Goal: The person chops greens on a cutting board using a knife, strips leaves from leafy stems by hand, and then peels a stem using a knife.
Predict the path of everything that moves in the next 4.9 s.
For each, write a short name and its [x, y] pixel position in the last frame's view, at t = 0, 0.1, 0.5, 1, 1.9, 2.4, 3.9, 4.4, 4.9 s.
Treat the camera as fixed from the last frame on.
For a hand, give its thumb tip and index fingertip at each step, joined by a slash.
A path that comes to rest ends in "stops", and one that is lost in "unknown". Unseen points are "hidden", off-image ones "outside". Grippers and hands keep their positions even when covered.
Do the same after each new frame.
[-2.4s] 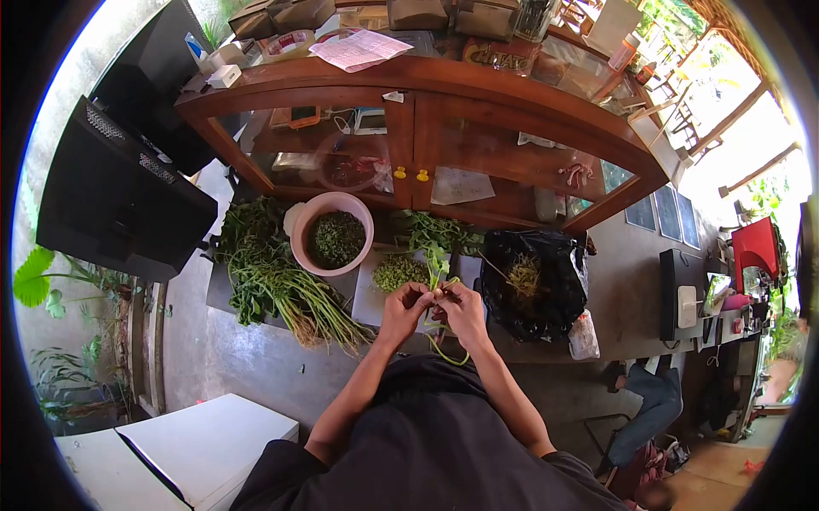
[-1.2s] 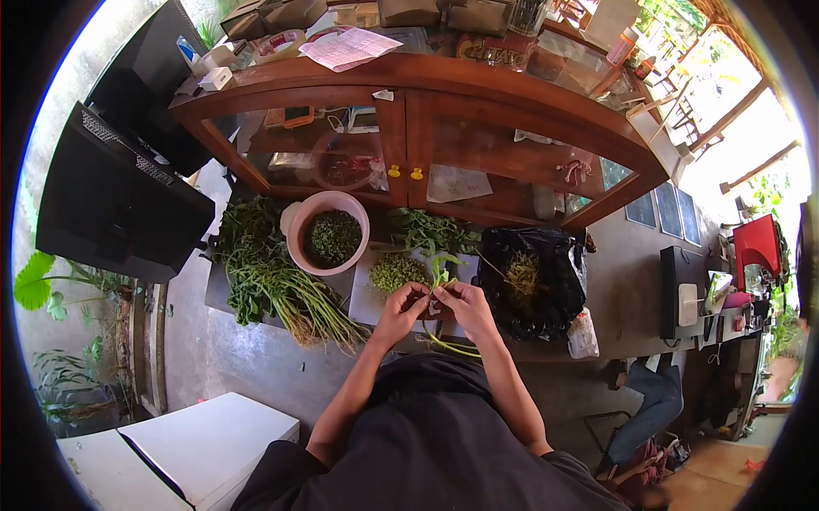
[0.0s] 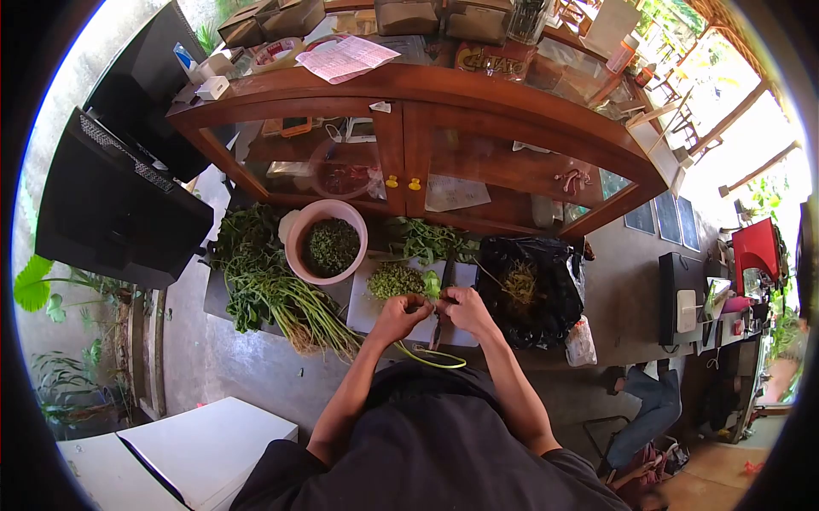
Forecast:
long green stem: [407, 349] [405, 348] [411, 332] [433, 300] [429, 280] [430, 282] [433, 282] [437, 276] [462, 291]
sprig of green leaves: [431, 284] [431, 281] [430, 264] [414, 230] [422, 232] hidden hidden hidden hidden
left hand: [430, 305]/[428, 305] [427, 301]/[425, 302] [427, 279]/[428, 285] [416, 247]/[416, 254] [406, 241]/[410, 233] [362, 253]/[362, 245] [416, 273]/[420, 269] [416, 278]/[421, 276] [410, 286]/[414, 284]
right hand: [439, 299]/[439, 302] [442, 293]/[441, 297] [440, 276]/[440, 280] [429, 236]/[429, 231] [435, 280]/[435, 274] [441, 289]/[439, 283] [437, 283]/[433, 280] [438, 276]/[438, 278] [460, 265]/[450, 270]

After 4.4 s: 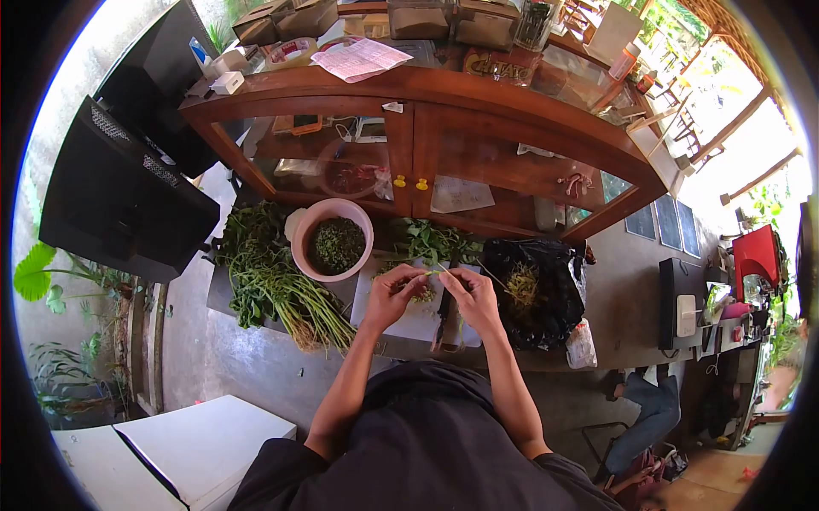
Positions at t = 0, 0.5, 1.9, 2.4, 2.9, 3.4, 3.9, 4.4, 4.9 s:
black kitchen knife: [444, 305] [444, 305] [444, 305] [444, 305] [444, 305] [444, 305] [451, 298] [459, 310] [455, 326]
long green stem: [443, 273] [467, 288] [427, 288] [380, 299] [379, 310] [382, 313] [378, 311] [389, 311] [392, 308]
left hand: [423, 275]/[427, 273] [416, 283]/[419, 281] [437, 307]/[440, 305] [368, 290]/[376, 290] [384, 305]/[375, 304] [417, 300]/[418, 294] [426, 295]/[428, 289] [435, 299]/[436, 297] [434, 300]/[436, 298]
right hand: [444, 273]/[444, 275] [465, 262]/[455, 268] [436, 284]/[431, 273] [450, 317]/[448, 313] [437, 307]/[436, 305] [456, 298]/[459, 297] [448, 318]/[461, 310] [465, 338]/[476, 328] [465, 362]/[470, 338]

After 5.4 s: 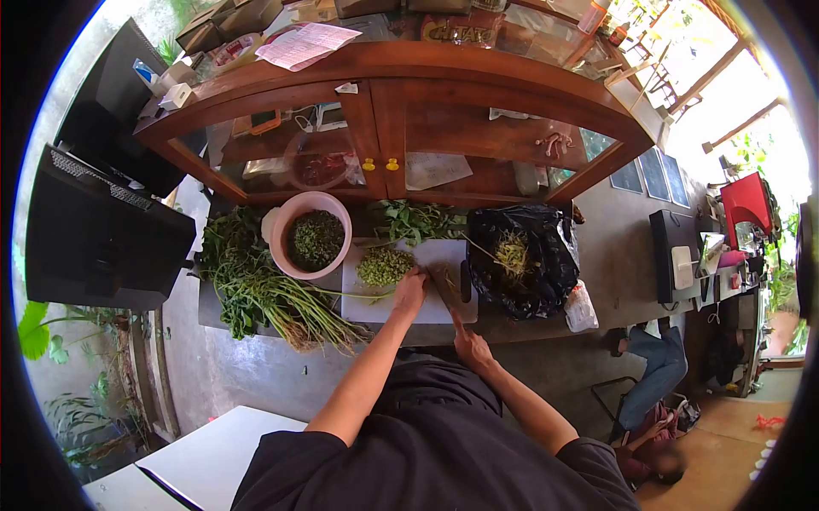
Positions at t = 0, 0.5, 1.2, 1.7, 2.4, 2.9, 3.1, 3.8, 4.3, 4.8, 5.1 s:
black kitchen knife: [447, 300] [461, 308] [489, 309] [491, 319] hidden [150, 363] [344, 198] [403, 200] [406, 215] [382, 187] [391, 179]
long green stem: [376, 296] [380, 299] [378, 299] [381, 298] [380, 294] [377, 304] [377, 293] [379, 285] [384, 280] [390, 277] [391, 279]
left hand: [424, 278]/[425, 277] [425, 279]/[425, 278] [425, 281]/[423, 277] [429, 281]/[429, 277] [406, 269]/[408, 270] [398, 263]/[400, 265] [400, 261]/[403, 262] [403, 260]/[407, 261] [410, 261]/[413, 263] stops
right hand: [458, 335]/[456, 305] [462, 336]/[457, 308] [475, 331]/[478, 305] [475, 333]/[479, 306] [454, 315]/[453, 285] [448, 308]/[446, 276] [449, 306]/[448, 274] [449, 304]/[448, 270] stops

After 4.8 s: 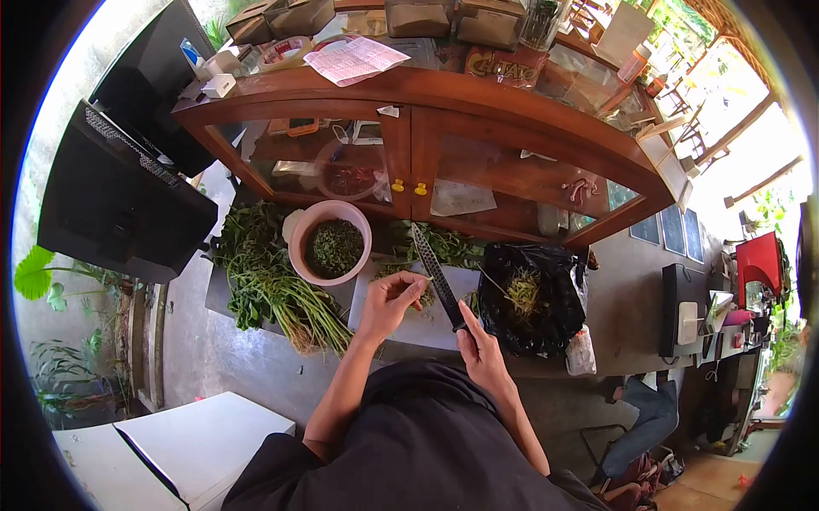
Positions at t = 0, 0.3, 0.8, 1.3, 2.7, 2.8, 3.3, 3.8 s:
left hand: [423, 280]/[428, 282] [425, 285]/[429, 286] [426, 281]/[428, 285] [429, 283]/[432, 281] [431, 291]/[433, 290] stops

